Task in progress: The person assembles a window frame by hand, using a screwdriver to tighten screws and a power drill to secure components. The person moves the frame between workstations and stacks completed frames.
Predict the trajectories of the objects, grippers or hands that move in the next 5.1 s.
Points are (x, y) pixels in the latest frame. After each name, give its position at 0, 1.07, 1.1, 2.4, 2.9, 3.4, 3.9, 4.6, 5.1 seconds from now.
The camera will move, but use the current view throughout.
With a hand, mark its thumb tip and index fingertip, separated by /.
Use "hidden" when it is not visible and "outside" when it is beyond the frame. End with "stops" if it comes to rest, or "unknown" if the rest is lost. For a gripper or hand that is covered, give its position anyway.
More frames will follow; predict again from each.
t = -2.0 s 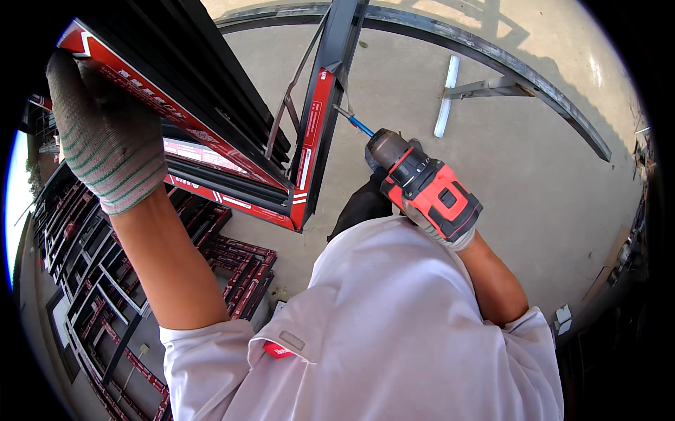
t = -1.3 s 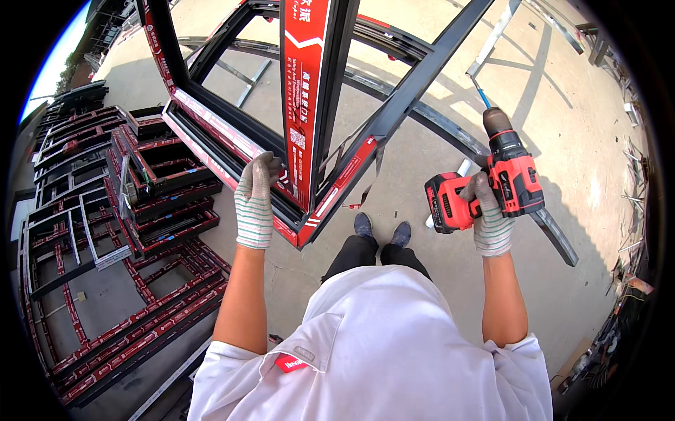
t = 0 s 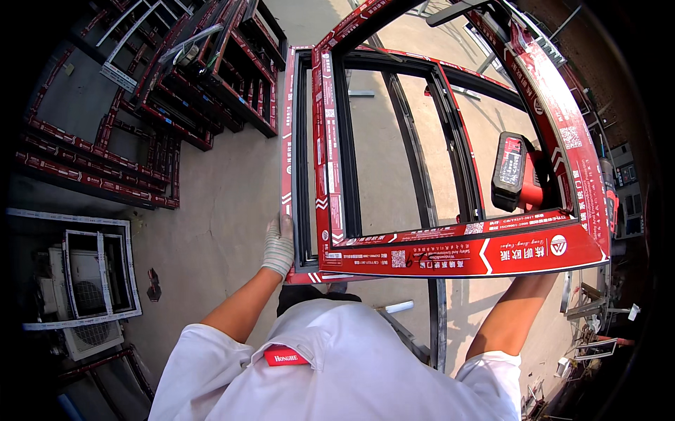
red and black cordless drill: (519, 175) (568, 131) (565, 127) (407, 358) (318, 330) (238, 208) (252, 135) (239, 188) (195, 169)
red and black window frame with hinged sash: (422, 158) (417, 195) (417, 193) (402, 177) (378, 127) stops
left hand: (284, 218)/(284, 214) (297, 218)/(294, 210) (296, 218)/(293, 209) (304, 219)/(292, 206) (260, 237)/(263, 235) (162, 240)/(166, 245) (148, 184)/(151, 189) (156, 94)/(153, 99) (159, 98)/(157, 101)
right hand: (569, 167)/(566, 158) (636, 232)/(633, 208) (638, 226)/(634, 202) (389, 348)/(406, 337) (299, 321)/(309, 315) (224, 214)/(229, 212) (238, 145)/(249, 140) (224, 190)/(233, 198) (195, 169)/(195, 169)

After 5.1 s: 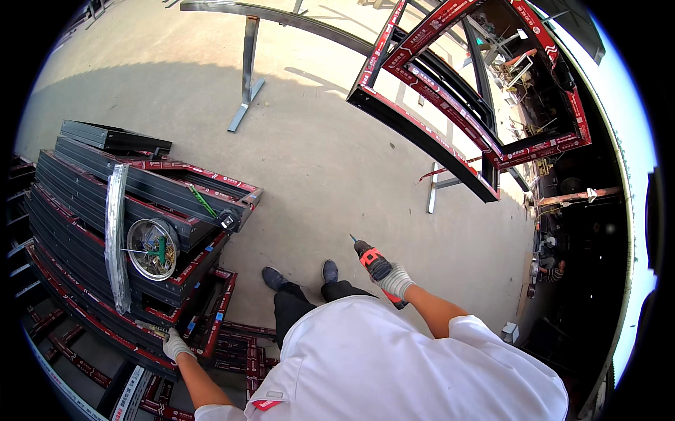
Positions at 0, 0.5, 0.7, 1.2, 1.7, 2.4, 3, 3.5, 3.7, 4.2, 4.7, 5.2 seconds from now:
red and black cordless drill: (374, 263) (379, 275) (388, 277) (421, 293) (428, 336) (467, 299) (472, 282) (489, 262) (488, 257) (476, 255) (478, 245) (483, 226)
yellow-handled pliers: (154, 330) (161, 343) (202, 337) (367, 251) (484, 197) (495, 181) (495, 182) (494, 180) (493, 179) (493, 179) (491, 179) (487, 180)
left hand: (170, 328)/(170, 332) (166, 344)/(170, 343) (205, 341)/(208, 344) (357, 271)/(349, 271) (466, 213)/(457, 209) (480, 196)/(476, 192) (483, 199)/(481, 196) (484, 194)/(484, 192) (483, 194)/(484, 189) (482, 197)/(485, 175) stops
right hand: (376, 262)/(375, 263) (381, 268)/(375, 264) (381, 282)/(380, 276) (417, 300)/(418, 297) (419, 338)/(418, 340) (458, 299)/(458, 302) (468, 286)/(467, 289) (483, 265)/(484, 267) (483, 259)/(483, 262) (471, 259)/(473, 261) (474, 246)/(473, 251) (481, 231)/(481, 232)

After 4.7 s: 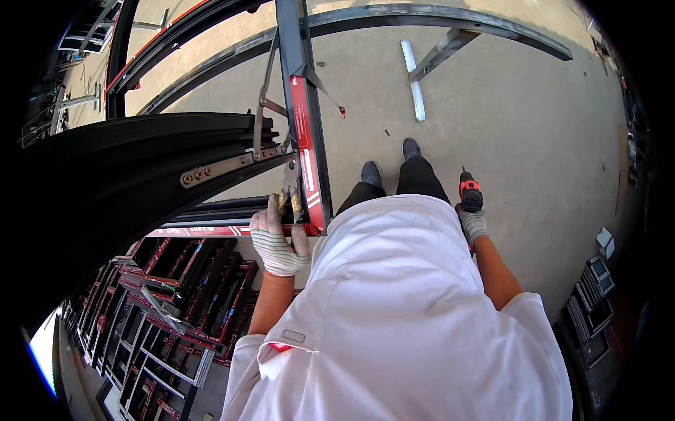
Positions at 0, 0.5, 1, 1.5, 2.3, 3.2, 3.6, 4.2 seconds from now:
red and black cordless drill: (470, 196) (481, 157) (464, 145) (454, 170) (391, 177) stops
yellow-handled pliers: (291, 192) (287, 198) (286, 202) (284, 206) (284, 207) stops
right hand: (456, 204)/(463, 208) (474, 169)/(477, 169) (473, 133)/(465, 133) (440, 191)/(430, 177) (392, 210)/(374, 199) (388, 209)/(366, 198) (387, 201)/(365, 191) (387, 196)/(366, 186)

